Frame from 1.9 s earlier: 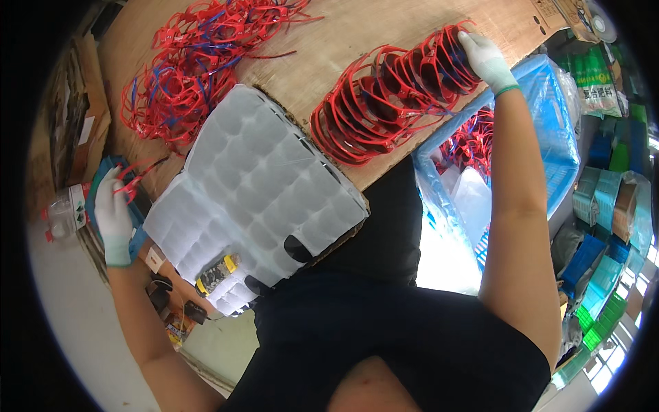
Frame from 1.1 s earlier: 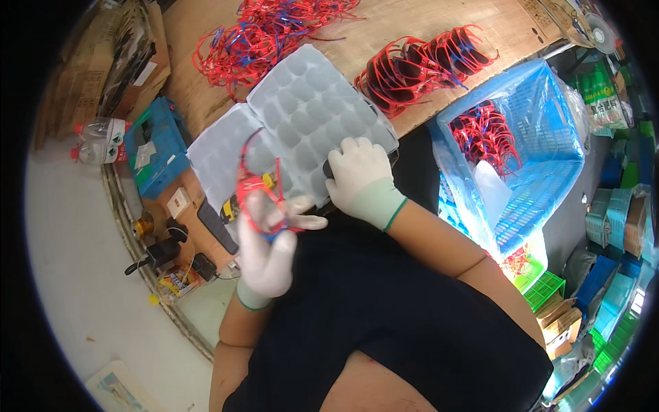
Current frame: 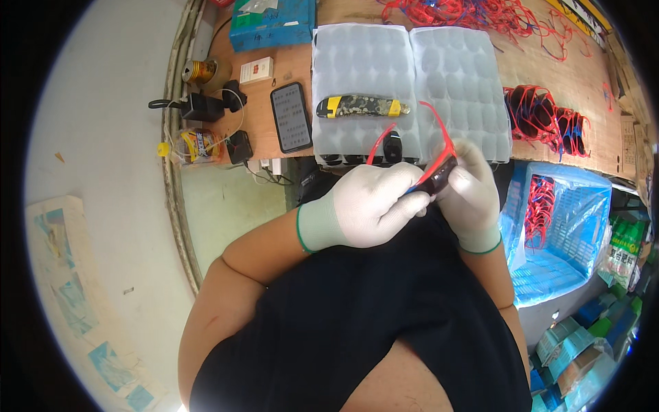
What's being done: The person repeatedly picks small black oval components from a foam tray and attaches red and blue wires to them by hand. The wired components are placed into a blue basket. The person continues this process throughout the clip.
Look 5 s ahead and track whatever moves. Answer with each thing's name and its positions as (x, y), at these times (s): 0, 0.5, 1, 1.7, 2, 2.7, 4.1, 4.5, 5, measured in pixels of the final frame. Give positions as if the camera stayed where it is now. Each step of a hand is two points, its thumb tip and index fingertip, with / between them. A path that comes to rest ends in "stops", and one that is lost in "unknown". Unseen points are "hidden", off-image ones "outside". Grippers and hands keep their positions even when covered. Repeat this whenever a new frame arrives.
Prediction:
red and blue sunglasses frame: (424, 177) (423, 182) (426, 179) (406, 194) (484, 149) (445, 162) (434, 166) (446, 159) (466, 159)
dark oval lens: (437, 178) (430, 187) (429, 181) (427, 210) (472, 175) hidden hidden hidden hidden
dark oval lens: (392, 146) (392, 146) (392, 146) (392, 146) (393, 146) (436, 174) (432, 173) (438, 151) (466, 154)
left hand: (420, 200)/(422, 191) (415, 199)/(417, 202) (419, 198)/(430, 181) (382, 129)/(385, 127) (396, 159)/(381, 134) (424, 162)/(422, 153) (421, 168)/(423, 168) (430, 166)/(432, 169) (453, 168)/(462, 166)
right hand: (456, 172)/(439, 147) (445, 176)/(424, 185) (432, 193)/(427, 198) (444, 224)/(445, 213) (466, 190)/(469, 136) (439, 197)/(428, 185) (435, 188)/(431, 183) (441, 174)/(440, 179) (464, 184)/(457, 185)

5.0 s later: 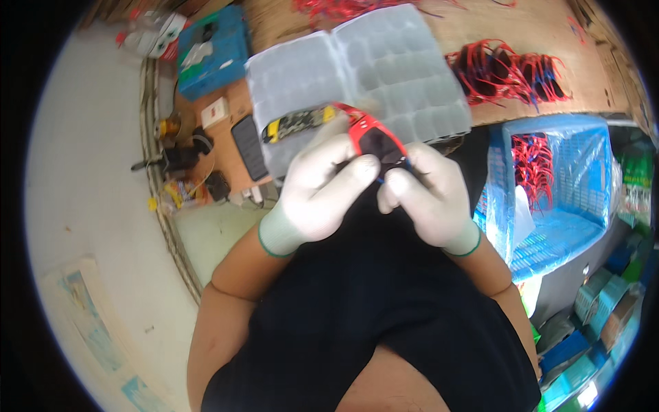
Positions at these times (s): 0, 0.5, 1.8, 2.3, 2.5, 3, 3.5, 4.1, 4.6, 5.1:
red and blue sunglasses frame: (386, 149) (543, 56) hidden hidden hidden hidden hidden hidden hidden hidden
camouflage and yellow utility knife: (301, 122) (301, 122) (319, 164) (337, 196) (348, 200) (328, 149) (323, 142) hidden hidden hidden
thin white cover sheet: (355, 82) (355, 82) (342, 91) (314, 93) (310, 95) (582, 91) (551, 208) (492, 205) (502, 205) (525, 199)
left hand: (368, 164)/(381, 159) (395, 135)/(400, 131) (311, 183)/(300, 159) (328, 215)/(314, 195) (336, 217)/(325, 195) (313, 163)/(311, 145) (311, 148)/(310, 124) (365, 164)/(371, 144) (390, 165)/(398, 146) (395, 161)/(404, 143)
right hand: (391, 176)/(387, 179) (534, 76)/(533, 74) (415, 94)/(416, 90) (333, 137)/(334, 128) (334, 126)/(334, 118) (586, 149)/(596, 149) (556, 228)/(556, 232) (492, 209)/(494, 209) (490, 223)/(493, 223) (511, 184)/(508, 179)

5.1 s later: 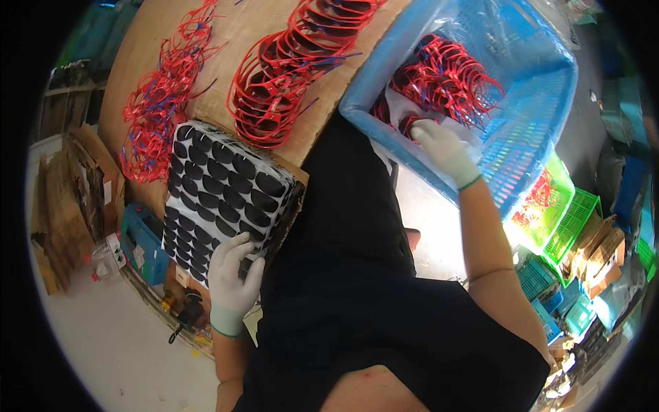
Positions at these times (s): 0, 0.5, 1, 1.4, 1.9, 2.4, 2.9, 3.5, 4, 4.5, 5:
nested stack of red sunglasses: (291, 67) (291, 67) (291, 67) (291, 67) (291, 67) (291, 67) (299, 70) (323, 47) (355, 33) (515, 40) (460, 64)
left hand: (257, 261)/(249, 246) (266, 265)/(261, 253) (289, 265)/(286, 250) (295, 268)/(290, 253) (274, 272)/(271, 258) (217, 134)/(212, 117) (275, 55)/(270, 76) (263, 64)/(254, 80) (294, 74)/(297, 49) (485, 8)/outside (381, 41)/(365, 4)
right hand: (416, 139)/(412, 133) (424, 118)/(425, 105) (426, 112)/(428, 106) (422, 112)/(425, 108) (401, 98)/(406, 92) outside (298, 57)/(334, 20) (325, 23)/(372, 11) (336, 55)/(400, 19) (524, 40)/(533, 41) (487, 86)/(498, 93)

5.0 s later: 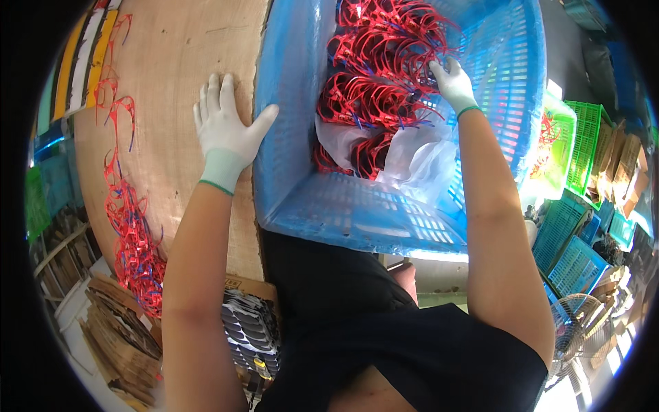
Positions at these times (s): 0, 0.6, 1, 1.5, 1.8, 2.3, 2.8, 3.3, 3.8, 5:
nested stack of red sunglasses: (386, 51) (370, 70) stops
left hand: (269, 106)/(227, 73) (260, 126)/(233, 94) (249, 371)/(241, 364) (297, 384)/(293, 380) (290, 371)/(292, 367) (280, 354)/(288, 348) (283, 352)/(292, 347) (284, 348)/(292, 344) (284, 352)/(290, 348) (266, 386)/(263, 381)
right hand: (432, 62)/(449, 58) (412, 157)/(421, 139) (332, 211)/(335, 182) (246, 231)/(250, 216) (237, 198)/(250, 182) (251, 164)/(260, 152) (249, 199)/(260, 183) (240, 201)/(256, 184) (246, 184)/(255, 168) (236, 209)/(250, 195)

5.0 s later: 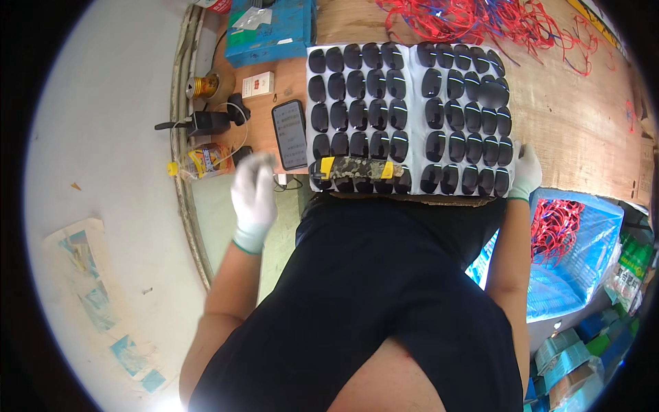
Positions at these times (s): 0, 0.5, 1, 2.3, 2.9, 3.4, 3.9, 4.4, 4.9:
red and blue sunglasses frame: hidden (383, 3) outside (376, 214) (383, 187) (392, 203) (384, 186) (397, 185) (437, 160)
dark oval lens: hidden hidden hidden (388, 217) (391, 191) (398, 208) (390, 191) (402, 190) (449, 188)
left hand: (265, 165)/(269, 155) outside/(376, 9) outside (369, 236)/(378, 228) (366, 214)/(379, 207) (379, 220)/(379, 220) (376, 214)/(389, 187) (394, 211)/(404, 180) (418, 74)/(404, 46)
right hand: (515, 141)/(519, 154) (516, 146)/(518, 159) (519, 136)/(519, 146) (402, 214)/(395, 200) (406, 178)/(397, 195) (413, 196)/(393, 204) (391, 207)/(387, 214) (399, 197)/(397, 210) (463, 217)/(466, 206)

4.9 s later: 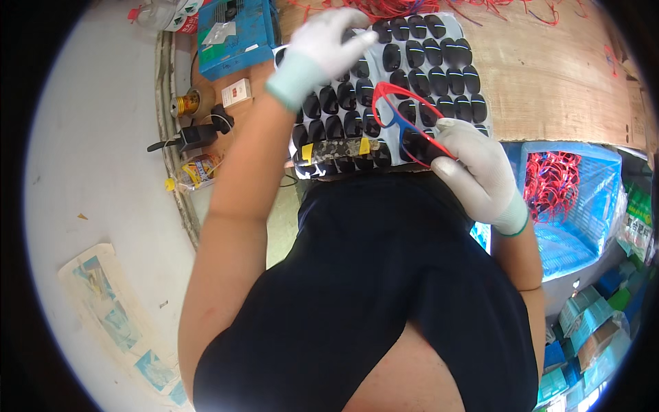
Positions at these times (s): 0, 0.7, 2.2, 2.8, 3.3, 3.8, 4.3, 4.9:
red and blue sunglasses frame: (402, 122) (406, 140) (390, 159) (385, 160) (348, 140) (382, 132) (393, 141) (397, 133)
dark oval lens: (352, 37) (387, 141) (390, 159) (384, 162) (359, 145) (383, 125) (394, 131) (403, 137)
left hand: (377, 50)/(361, 28) (375, 135)/(377, 117) (358, 150)/(382, 156) (354, 157)/(375, 158) (329, 152)/(352, 156) (367, 148)/(369, 146) (373, 156)/(378, 162) (388, 155)/(384, 150)
right hand: (438, 172)/(440, 161) (402, 177)/(397, 135) (394, 182)/(387, 177) (388, 184)/(380, 180) (364, 168)/(367, 173) (384, 154)/(378, 157) (388, 161)/(390, 158) (407, 159)/(400, 152)

